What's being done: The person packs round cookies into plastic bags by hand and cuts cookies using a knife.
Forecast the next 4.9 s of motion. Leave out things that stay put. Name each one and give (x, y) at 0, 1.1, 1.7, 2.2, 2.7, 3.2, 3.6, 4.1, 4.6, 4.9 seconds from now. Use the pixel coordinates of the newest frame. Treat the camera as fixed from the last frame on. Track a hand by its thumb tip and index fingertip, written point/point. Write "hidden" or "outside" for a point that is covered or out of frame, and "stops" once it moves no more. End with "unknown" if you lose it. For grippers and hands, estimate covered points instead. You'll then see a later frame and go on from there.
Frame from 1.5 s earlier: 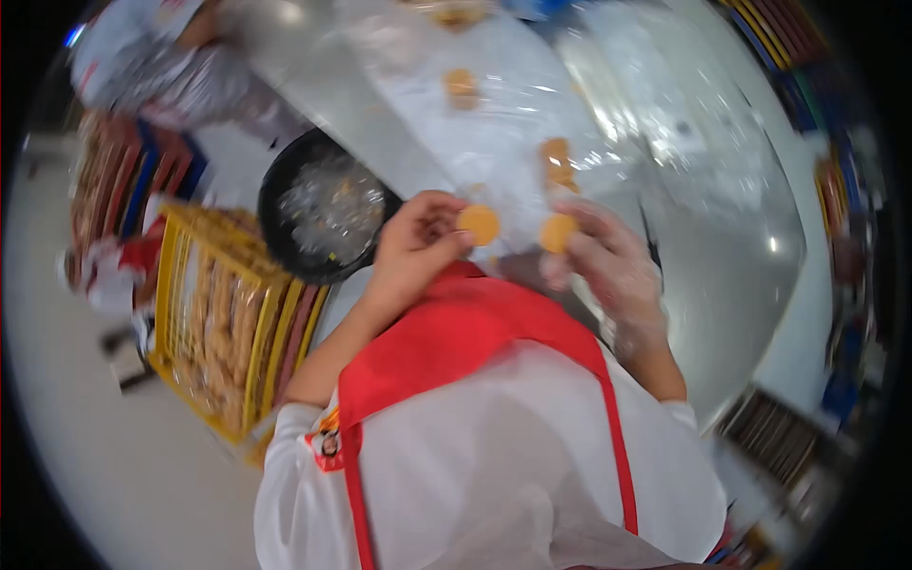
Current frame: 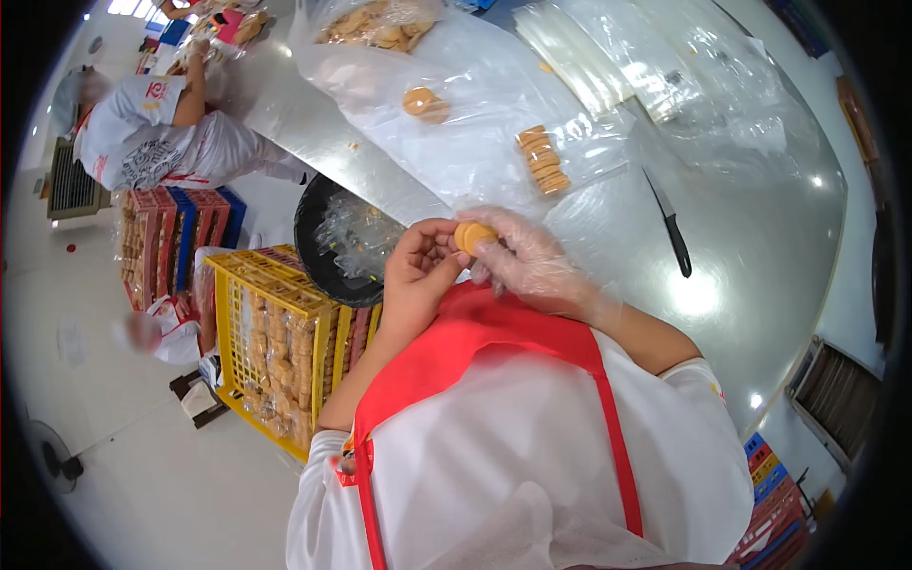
clear plastic bag of cookies: (428, 105) (428, 105) (427, 103) (402, 124) (355, 199) (343, 222) (351, 239) (365, 265) (376, 278) (363, 251)
small stack of round cookies: (480, 239) hidden hidden (563, 99) (465, 162) (413, 230) (423, 263) (397, 273) (366, 274) (358, 241)
left hand: (464, 257)/(456, 224) (353, 244)/(343, 229) (441, 128)/(423, 87) (404, 139)/(404, 107) (355, 216)/(361, 172) (338, 233)/(346, 187) (361, 254)/(369, 211) (381, 291)/(375, 239) (395, 305)/(393, 243) (378, 287)/(348, 196)
right hand: (481, 249)/(463, 225) (534, 267)/(521, 247) (543, 248)/(545, 220) (549, 120)/(581, 79) (462, 193)/(455, 133) (447, 243)/(394, 212) (448, 273)/(407, 234) (407, 281)/(404, 251) (371, 295)/(383, 282) (379, 259)/(385, 259)

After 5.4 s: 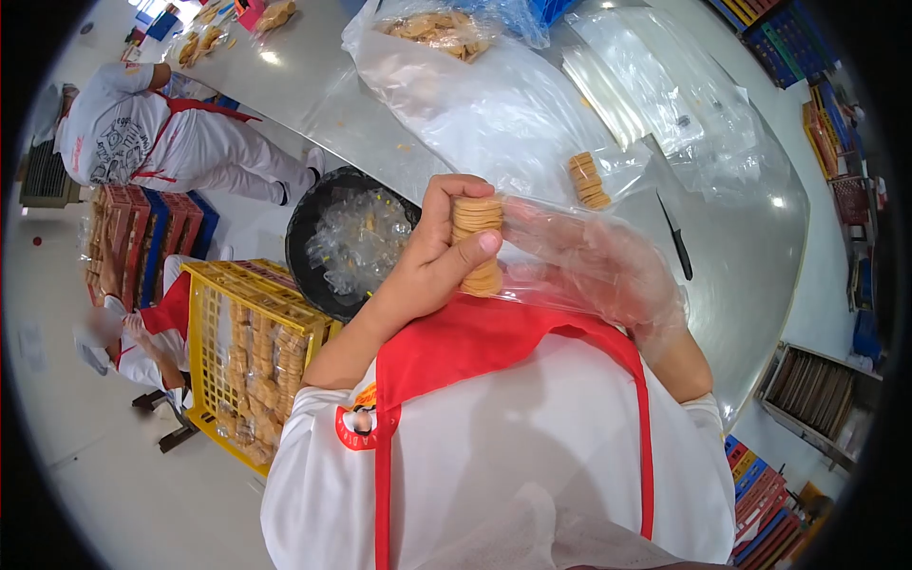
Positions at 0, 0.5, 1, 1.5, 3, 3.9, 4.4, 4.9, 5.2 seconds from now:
clear plastic bag of cookies: (496, 248) (501, 261) (528, 300) (556, 257) (521, 140) (517, 134) stops
clear plastic cookie bag: (597, 177) (597, 177) (597, 177) (597, 177) (596, 195) (594, 227) (553, 243) (543, 273) (530, 261)
small stack of round cookies: (477, 215) (484, 229) (512, 230) (538, 231) hidden hidden hidden hidden hidden
left hand: (496, 235)/(485, 191) (486, 320)/(491, 198) (510, 326)/(539, 261) (526, 302)/(555, 216) (528, 166)/(508, 112) (572, 276)/(573, 146) (549, 246)/(545, 170) (541, 257)/(541, 218) (511, 237)/(511, 199)
right hand: (597, 219)/(519, 210) (596, 214)/(525, 229) (594, 365)/(540, 305) (629, 263)/(610, 269) (648, 206)/(638, 216) (683, 282)/(680, 284) (646, 271)/(650, 236) (567, 298)/(563, 235) (569, 279)/(563, 232)

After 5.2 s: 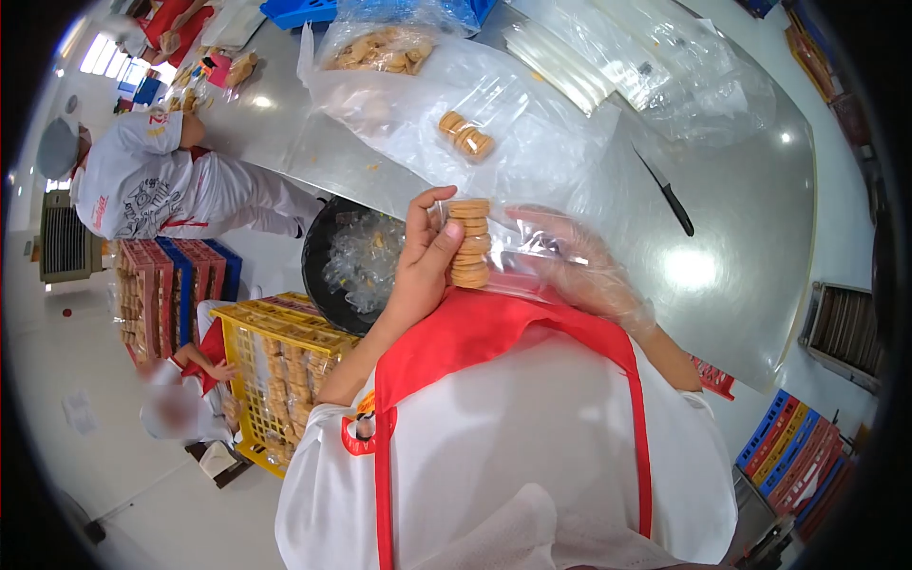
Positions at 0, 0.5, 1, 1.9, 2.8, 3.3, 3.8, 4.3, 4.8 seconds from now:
clear plastic cookie bag: (492, 247) (488, 237) (515, 233) (463, 216) (410, 204) (440, 228) (462, 242) (472, 244) (457, 236)
small stack of round cookies: hidden hidden (490, 210) (555, 176) (554, 127) (547, 118) stops
small stack of round cookies: hidden hidden (483, 239) (552, 208) (560, 144) stops
small stack of round cookies: hidden hidden (483, 262) (436, 247) (390, 241) (423, 246) (435, 255) (445, 262) (422, 249)
left hand: (458, 227)/(456, 192) (437, 211)/(444, 193) (456, 204)/(465, 190) (425, 222)/(402, 177) (369, 220)/(350, 183) (414, 226)/(392, 178) (424, 213)/(423, 180) (445, 213)/(452, 193) (425, 200)/(436, 184)
right hand: (525, 256)/(509, 211) (510, 249)/(490, 200) (525, 264)/(513, 196) (551, 232)/(547, 173) (547, 157)/(553, 127) (509, 243)/(476, 224) (483, 259)/(456, 220) (454, 272)/(451, 267) (439, 262)/(440, 250)

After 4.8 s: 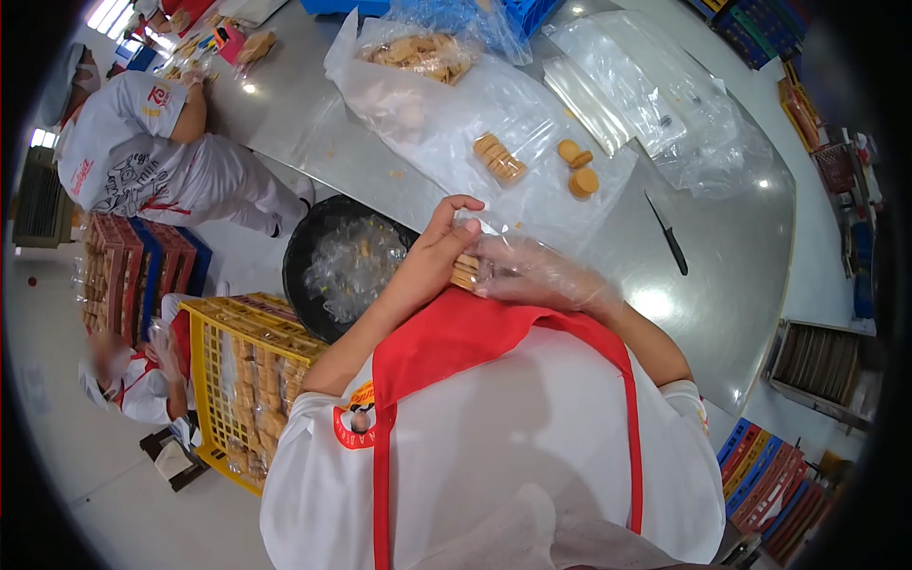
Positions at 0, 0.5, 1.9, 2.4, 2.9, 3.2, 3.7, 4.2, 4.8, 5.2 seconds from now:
clear plastic bag of cookies: (506, 151) (506, 151) (506, 151) (505, 158) (513, 214) (503, 238) (504, 246) (503, 239) (509, 244) (515, 240)
clear plastic cookie bag: (492, 261) (477, 260) (550, 45) stops
small stack of round cookies: (465, 271) (447, 263) (650, 250) (621, 236) (658, 189) (618, 233) (625, 235) (611, 236) stops
left hand: (476, 222)/(482, 206) (454, 211)/(460, 208) (545, 61)/(548, 41) (521, 181)/(497, 118) (524, 253)/(503, 169) (514, 279)/(493, 178) (503, 288)/(506, 193) (502, 279)/(510, 188) (507, 287)/(516, 192) (515, 286)/(524, 190)
right hand: (485, 287)/(481, 273) (462, 270)/(451, 257) (652, 264)/(643, 245) (620, 251)/(615, 233) (651, 204)/(655, 178) (626, 248)/(614, 225) (625, 258)/(628, 232) (614, 257)/(611, 232) (612, 259)/(599, 228) (611, 258)/(612, 221)

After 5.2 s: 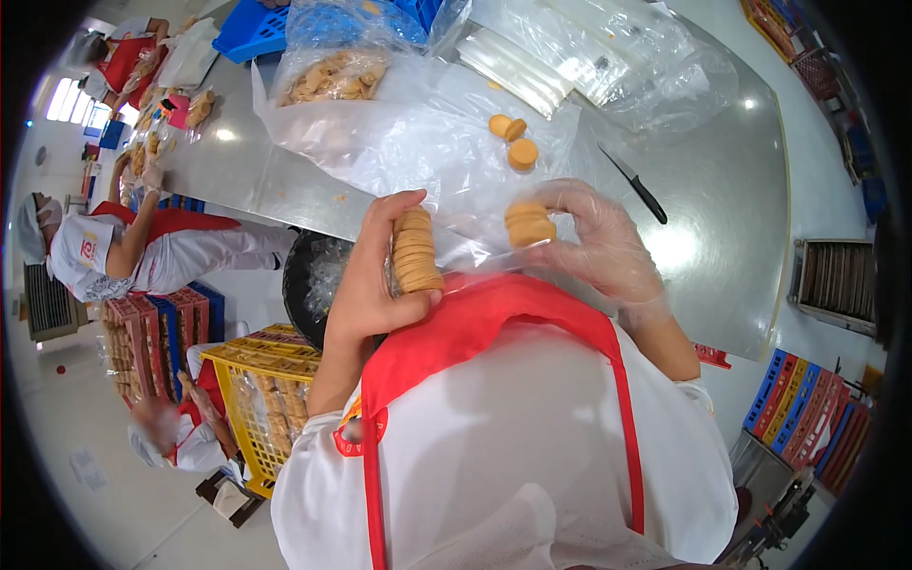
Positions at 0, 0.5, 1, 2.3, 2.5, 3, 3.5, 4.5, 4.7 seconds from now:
clear plastic bag of cookies: (435, 247) (444, 247) (440, 249) (282, 315) (283, 323) (294, 333) (299, 334) (306, 340) (305, 340)
small stack of round cookies: (529, 224) (509, 265) (504, 300) (302, 331) (297, 336) (309, 341) (315, 341) (326, 346) (326, 345)
left hand: (431, 299)/(419, 198) (443, 308)/(432, 214) (448, 306)/(408, 209) (257, 324)/(243, 232) (249, 335)/(235, 249) (271, 354)/(244, 281) (278, 354)/(250, 285) (280, 360)/(254, 294) (280, 362)/(255, 293)
right hand: (531, 246)/(527, 203) (523, 298)/(506, 237) (539, 326)/(503, 267) (561, 131)/(549, 123) (534, 129)/(515, 121) (512, 128)/(492, 111) (479, 117)/(484, 117) (456, 150)/(449, 143) (461, 172)/(453, 167)

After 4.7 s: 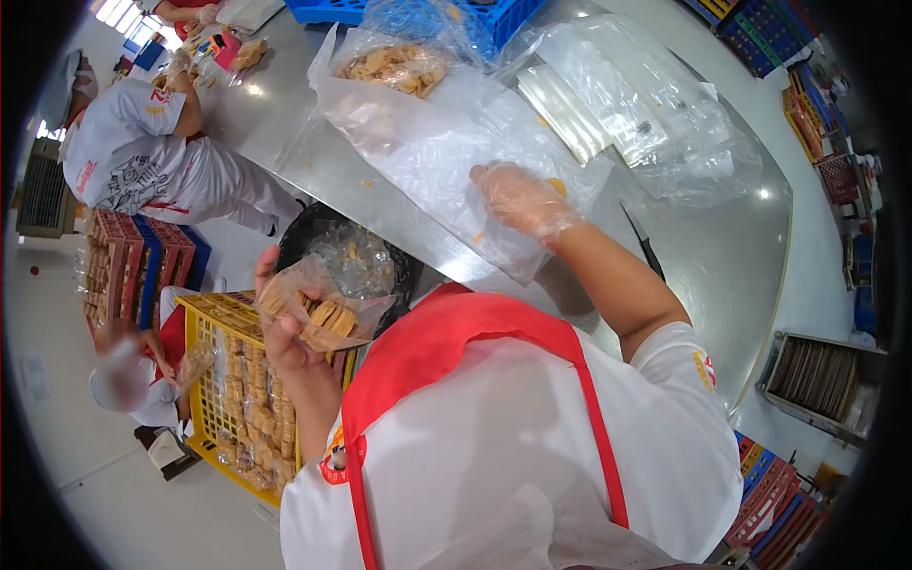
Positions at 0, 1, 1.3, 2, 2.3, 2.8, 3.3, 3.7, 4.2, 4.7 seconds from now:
clear plastic bag of cookies: (315, 305) (378, 269) (412, 252) (480, 245) (475, 248) (464, 254) (453, 262) (458, 263) (468, 264) (474, 271)
small stack of round cookies: hidden (469, 246) (507, 243) (592, 259) (557, 271) (567, 265) (572, 280) (577, 280) (537, 272) (505, 275)
small stack of round cookies: (333, 316) (396, 287) (424, 269) (485, 266) (484, 270) (468, 277) (460, 284) (464, 286) (475, 286) (484, 303)
left hand: (286, 319)/(273, 246) (361, 270)/(355, 201) (394, 250)/(390, 183) (467, 238)/(476, 174) (468, 244)/(473, 178) (449, 247)/(460, 185) (436, 257)/(448, 197) (439, 255)/(451, 198) (455, 264)/(449, 195) (473, 282)/(460, 190)
right hand: (497, 191)/(489, 184) (500, 257)/(470, 234) (523, 263)/(502, 230) (581, 279)/(596, 248) (564, 289)/(573, 255) (565, 287)/(563, 243) (568, 301)/(563, 255) (581, 297)/(572, 255) (555, 281)/(555, 245) (524, 294)/(519, 257)

